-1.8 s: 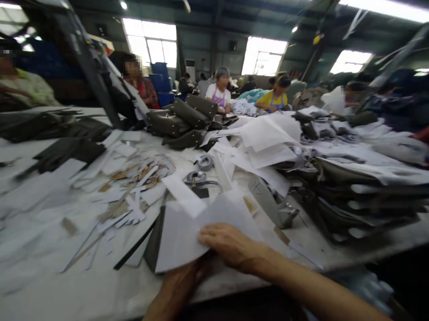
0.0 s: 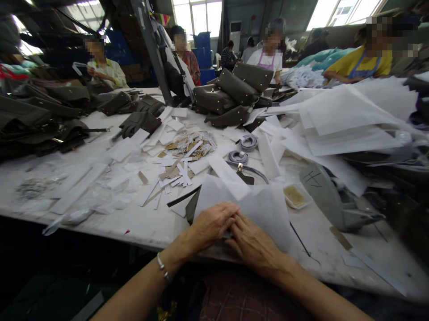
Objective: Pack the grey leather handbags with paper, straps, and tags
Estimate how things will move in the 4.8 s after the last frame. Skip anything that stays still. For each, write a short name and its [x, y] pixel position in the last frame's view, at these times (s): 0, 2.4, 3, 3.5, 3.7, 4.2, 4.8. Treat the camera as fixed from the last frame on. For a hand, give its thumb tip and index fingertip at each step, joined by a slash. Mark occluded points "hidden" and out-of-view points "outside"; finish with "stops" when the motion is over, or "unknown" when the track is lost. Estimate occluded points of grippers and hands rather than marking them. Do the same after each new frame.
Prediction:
white foam strip: [268, 156] [268, 156] [268, 156] [268, 156] [268, 156] [265, 132] [242, 181]
left hand: [231, 220]/[239, 211] [237, 226]/[243, 220] [248, 240]/[246, 223] [249, 239]/[243, 223] [247, 237]/[242, 223] [249, 240]/[245, 224] [247, 241]/[244, 226]
right hand: [228, 238]/[222, 219] [241, 222]/[240, 223] [246, 221]/[238, 228] [245, 210]/[239, 212] [255, 174]/[255, 175] [271, 150]/[271, 147] [269, 190]/[251, 177]

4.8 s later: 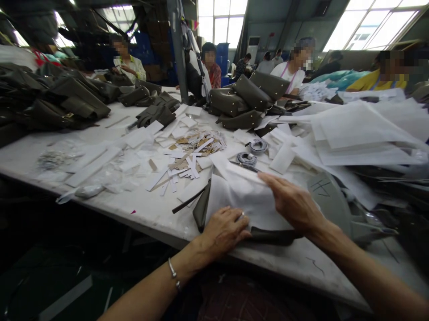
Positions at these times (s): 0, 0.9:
white foam strip: [251, 177] [284, 163]
left hand: [251, 236]/[249, 221] [230, 219]/[234, 219]
right hand: [278, 188]/[262, 174] [245, 215]/[243, 215]

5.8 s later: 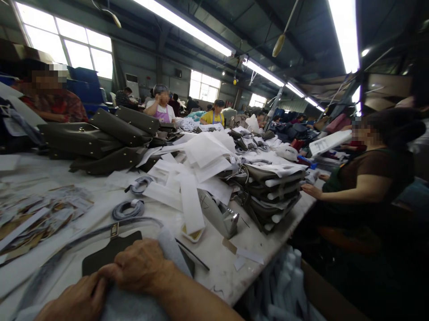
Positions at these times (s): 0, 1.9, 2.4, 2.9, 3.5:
grey leather handbag: [117, 281] [119, 286] outside outside outside
white wrapping paper sheet: [134, 294] [130, 299] outside outside outside
right hand: [93, 279]/[115, 269] [112, 269]/[123, 265] [126, 245]/[133, 226] [115, 249]/[114, 265] outside/[125, 299]

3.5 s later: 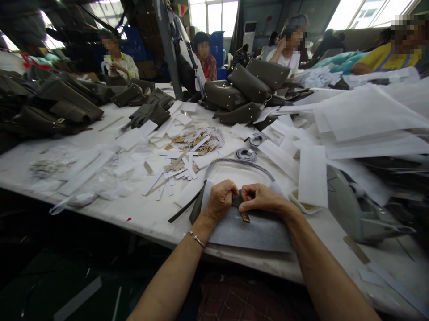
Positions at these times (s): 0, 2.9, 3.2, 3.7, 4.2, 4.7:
grey leather handbag: [240, 214] [247, 205] [234, 211] [241, 211] stops
white wrapping paper sheet: [245, 226] [277, 206] [228, 212] [244, 215] [246, 214] [248, 216]
right hand: [239, 210]/[248, 204] [237, 215]/[237, 212] [236, 216]/[241, 214] [248, 225]/[241, 214] [249, 223]/[241, 213] [309, 185]/[322, 172]

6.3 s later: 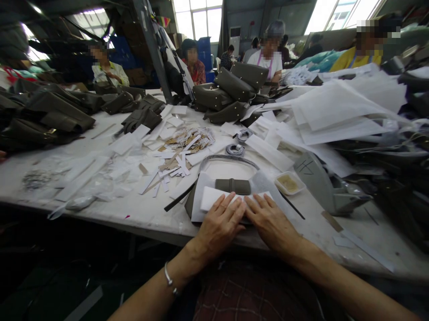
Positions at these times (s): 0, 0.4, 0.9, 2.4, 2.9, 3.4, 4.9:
white foam roll: hidden hidden hidden hidden hidden [428, 280] [233, 219]
left hand: [243, 228]/[245, 210] [237, 224]/[241, 208] [236, 212]/[245, 200] [231, 211]/[248, 200] unknown
right hand: [256, 214]/[240, 204] [258, 226]/[246, 205] [249, 216]/[243, 198] [386, 264]/[373, 256] unknown

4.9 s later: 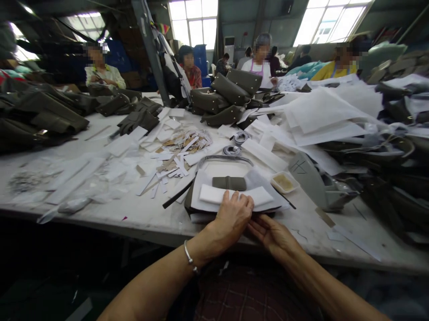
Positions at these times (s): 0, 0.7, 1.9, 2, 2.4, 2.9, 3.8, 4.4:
grey leather handbag: [231, 193] [230, 192] [229, 193] [229, 193] [229, 193] [221, 191] stops
white wrapping paper sheet: [233, 195] [233, 193] [227, 194] [227, 194] [227, 194] [222, 187] [226, 194] [224, 192]
white foam strip: [236, 197] [234, 195] [225, 198] [224, 198] [225, 196] [220, 188] [225, 198] [225, 197]
white foam roll: [231, 217] [223, 217] hidden hidden hidden [208, 210] [226, 217] [226, 217]
left hand: [247, 209]/[249, 198] [242, 210]/[248, 203] [238, 212]/[249, 200] [240, 214]/[249, 199] [235, 207]/[248, 198] [232, 203]/[241, 190] [236, 212]/[243, 201] [237, 211]/[243, 200]
right hand: [253, 214]/[255, 211] [247, 215]/[252, 216] [266, 212]/[260, 197] [265, 208]/[257, 197] [260, 211]/[254, 198] [250, 195]/[245, 192] [283, 189]/[280, 184] [275, 172]/[279, 175]

